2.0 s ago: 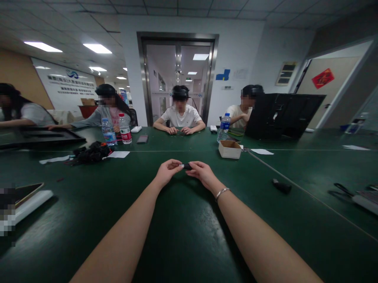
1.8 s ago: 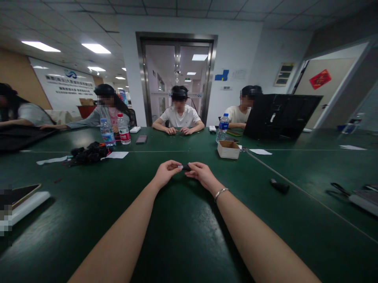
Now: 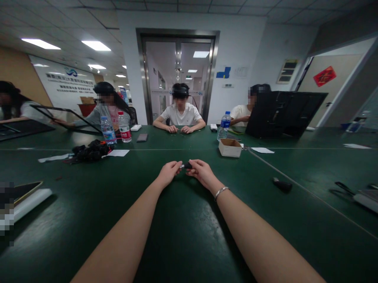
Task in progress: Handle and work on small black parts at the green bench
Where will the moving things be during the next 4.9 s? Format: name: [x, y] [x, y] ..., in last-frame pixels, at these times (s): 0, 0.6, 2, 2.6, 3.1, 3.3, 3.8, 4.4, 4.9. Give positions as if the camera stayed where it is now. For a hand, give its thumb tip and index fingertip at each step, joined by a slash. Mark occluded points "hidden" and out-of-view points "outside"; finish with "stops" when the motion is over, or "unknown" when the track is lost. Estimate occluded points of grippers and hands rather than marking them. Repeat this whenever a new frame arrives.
left hand: [182, 162]/[180, 168] [183, 166]/[182, 167] [183, 171]/[180, 166] [182, 164]/[182, 172] stops

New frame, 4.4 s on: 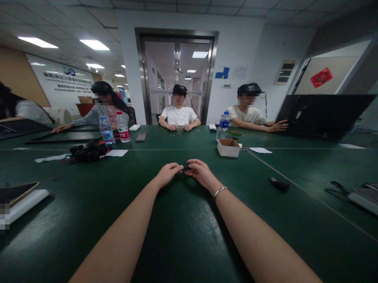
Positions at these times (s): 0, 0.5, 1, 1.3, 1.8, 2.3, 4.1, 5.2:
black oblong part with silver tip: [186, 167] [187, 165] [186, 166] [186, 166] [187, 166] [188, 164] [172, 174] [177, 172]
left hand: [183, 166]/[182, 171] [183, 166]/[182, 166] [182, 164]/[180, 166] [181, 162]/[180, 169] [181, 162]/[181, 167] [183, 161]/[183, 157] unknown
right hand: [189, 165]/[189, 161] [189, 165]/[189, 161] [189, 165]/[189, 162] [189, 166]/[188, 162] [189, 166]/[189, 162] [190, 163]/[190, 159] [171, 176]/[169, 174] [178, 174]/[173, 170]

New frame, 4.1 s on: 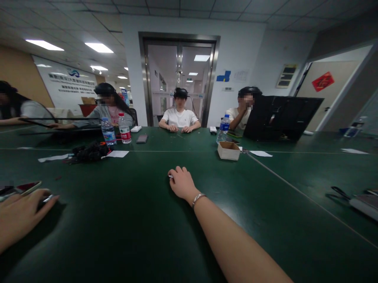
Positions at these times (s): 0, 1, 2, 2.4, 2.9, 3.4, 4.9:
black oblong part with silver tip: [172, 176] [177, 174] [187, 171] [186, 169] stops
right hand: [170, 178]/[168, 176] [178, 176]/[172, 172] [187, 175]/[186, 169] [187, 173]/[184, 167] stops

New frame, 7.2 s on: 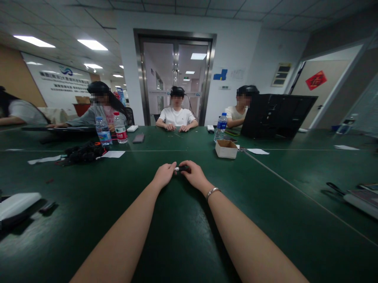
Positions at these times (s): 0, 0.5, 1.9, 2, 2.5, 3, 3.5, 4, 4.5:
small black part with silver metal end: [47, 208] [47, 208] [47, 208] [50, 207] [61, 207] [140, 178] [171, 174] [174, 166] [180, 166]
black oblong part with silver tip: [183, 168] [184, 167] [209, 169] [226, 168] hidden hidden hidden hidden [280, 189]
left hand: [177, 163]/[176, 173] [179, 166]/[178, 167] [124, 182]/[121, 174] [90, 193]/[90, 182] [64, 208]/[69, 205] [141, 179]/[141, 177] [173, 174]/[173, 174] [176, 168]/[179, 168] [179, 160]/[180, 160]
right hand: [183, 172]/[180, 166] [184, 171]/[181, 166] [206, 165]/[204, 170] [223, 166]/[220, 170] [268, 183]/[268, 183] [281, 176]/[278, 184] [272, 184]/[273, 186] [246, 172]/[247, 168] [174, 171]/[176, 167]

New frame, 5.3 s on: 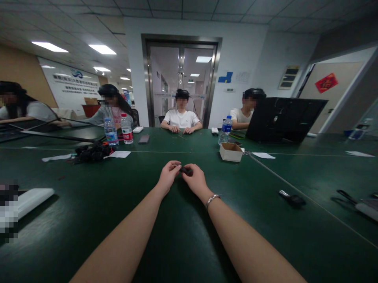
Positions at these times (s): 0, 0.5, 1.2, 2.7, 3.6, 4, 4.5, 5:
right hand: [184, 173]/[183, 170] [184, 173]/[183, 169] [184, 172]/[183, 167] [185, 167]/[185, 164] stops

